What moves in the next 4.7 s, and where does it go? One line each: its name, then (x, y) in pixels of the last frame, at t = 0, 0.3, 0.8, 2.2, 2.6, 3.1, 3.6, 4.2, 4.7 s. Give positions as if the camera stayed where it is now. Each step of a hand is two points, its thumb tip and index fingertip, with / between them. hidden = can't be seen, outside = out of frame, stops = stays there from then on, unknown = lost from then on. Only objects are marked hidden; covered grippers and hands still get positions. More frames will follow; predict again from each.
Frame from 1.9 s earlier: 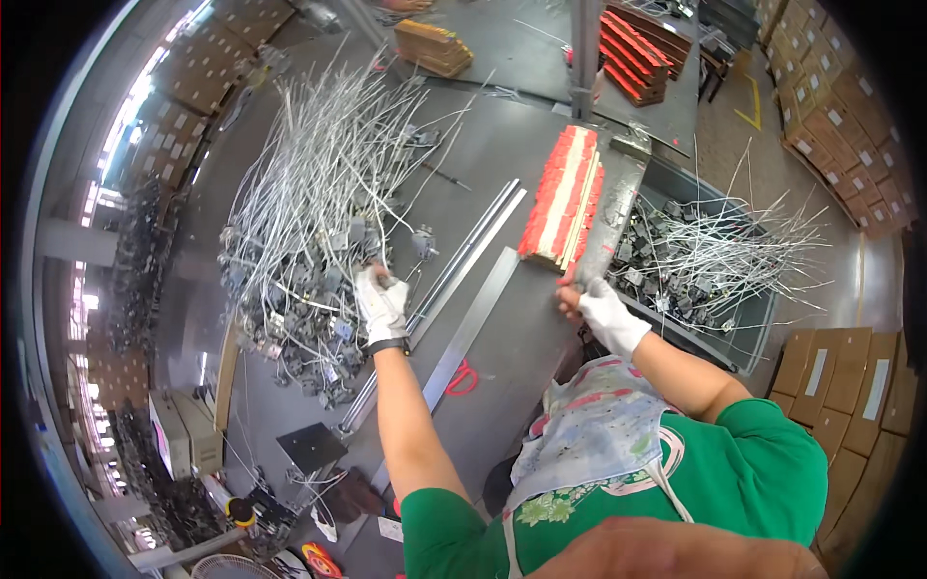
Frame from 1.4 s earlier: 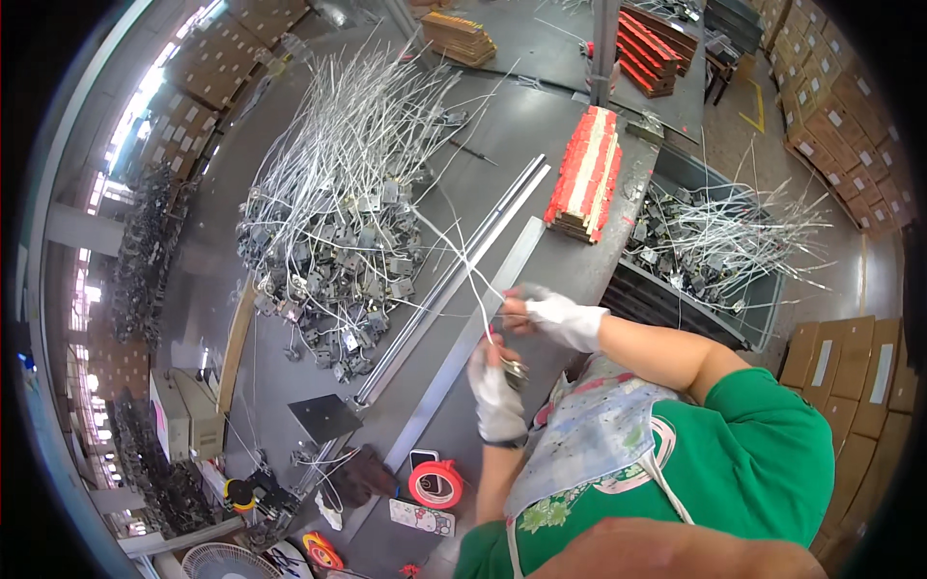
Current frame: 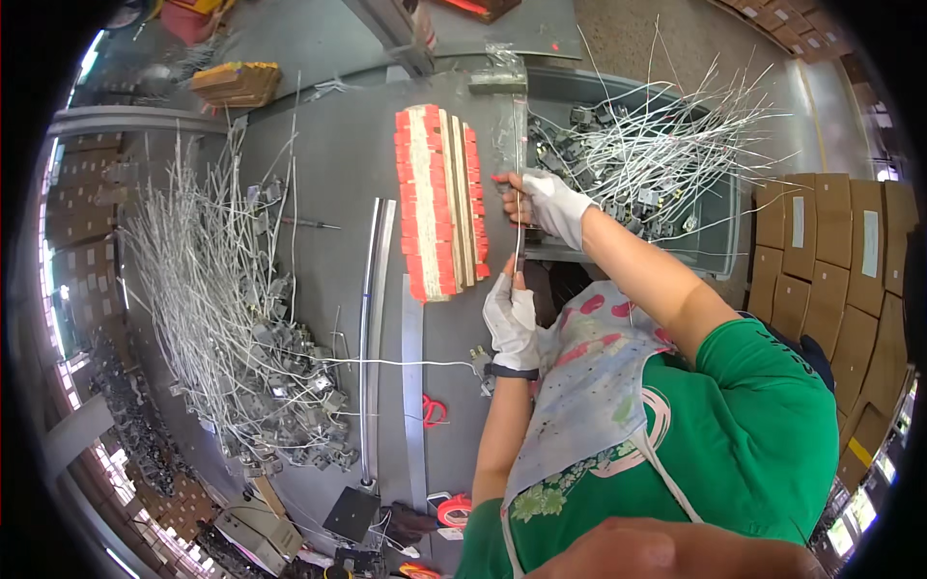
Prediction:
white wire with metal switch: (408, 362) (408, 362) (408, 362) (402, 361) (473, 365) (519, 248) (521, 235) (522, 235) (518, 242)
small red sticker: (500, 179) (509, 228) (513, 227) hidden hidden hidden hidden hidden hidden
left hand: (517, 274)/(509, 257) (519, 270)/(513, 257) (526, 275)/(517, 261) (458, 357)/(464, 342) (499, 406)/(496, 394) (519, 284)/(513, 266) (523, 260)/(517, 238) (521, 258)/(518, 236) (520, 261)/(510, 237)
right hand: (509, 175)/(498, 183) (531, 214)/(528, 217) (523, 224)/(520, 232) (527, 297)/(515, 280) (396, 299)/(381, 282) (497, 153)/(484, 153) (458, 151)/(459, 154) (526, 196)/(528, 197) (520, 226)/(528, 204)

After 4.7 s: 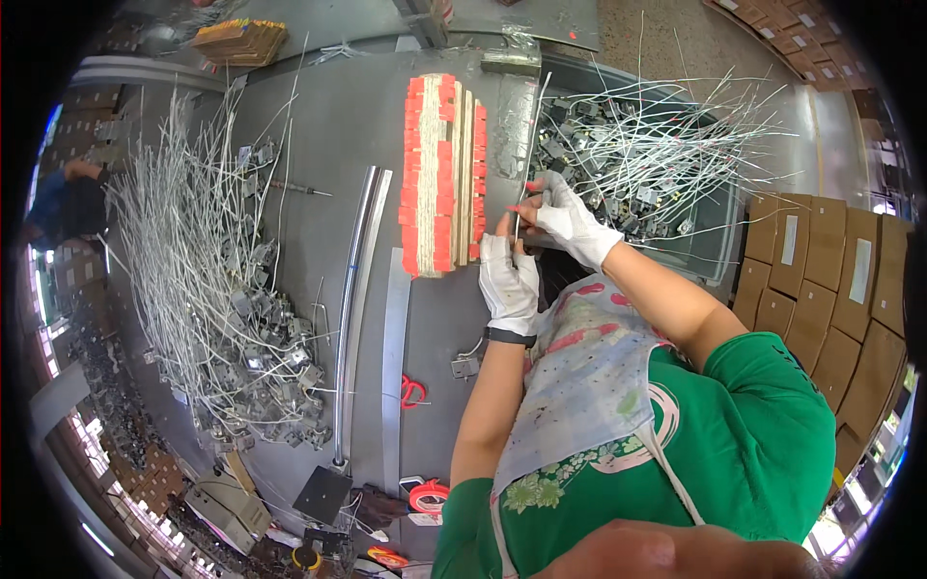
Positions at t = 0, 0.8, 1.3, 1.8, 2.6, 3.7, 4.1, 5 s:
white wire with metal switch: (517, 226) (465, 351) (447, 403) (486, 358) hidden hidden hidden hidden
white wire with metal switch: hidden hidden hidden hidden hidden (461, 371) (491, 284) (520, 231)
left hand: (518, 245)/(510, 220) (477, 358)/(461, 345) (458, 403)/(442, 396) (461, 366)/(451, 347) (306, 332)/(290, 335) (476, 408)/(478, 396) (503, 319)/(484, 290) (522, 249)/(519, 229)
right hand: (521, 210)/(530, 189) (474, 339)/(500, 295) (448, 387)/(451, 330) (490, 320)/(513, 265) (696, 140)/(693, 142) (430, 278)/(405, 270) (491, 191)/(476, 188) (536, 206)/(535, 200)

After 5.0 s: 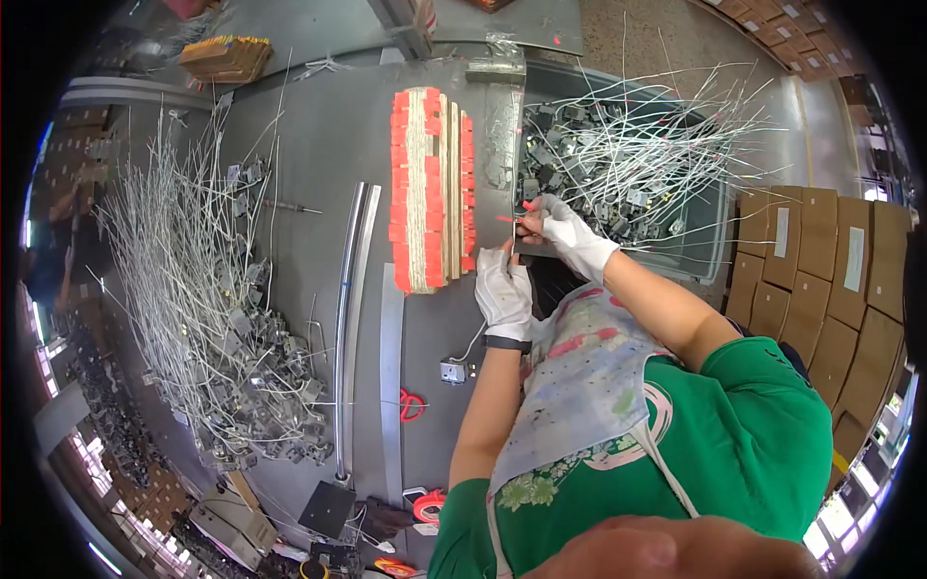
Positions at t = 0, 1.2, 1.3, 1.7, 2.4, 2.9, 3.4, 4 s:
white wire with metal switch: (513, 240) (502, 334) (520, 309) hidden hidden hidden hidden hidden
white wire with metal switch: hidden hidden hidden hidden (361, 395) (338, 401) hidden hidden
left hand: (515, 258)/(511, 238) (507, 348)/(503, 322) (487, 351)/(474, 327) (286, 350)/(258, 361) (439, 401)/(424, 390) (377, 411)/(364, 414) (608, 285)/(581, 275) (752, 234)/(752, 207)
right hand: (527, 214)/(527, 208) (493, 311)/(508, 272) (537, 237)/(542, 200) (706, 136)/(702, 138) (460, 379)/(449, 356) (551, 376)/(545, 354) (707, 309)/(707, 285) (767, 327)/(774, 314)

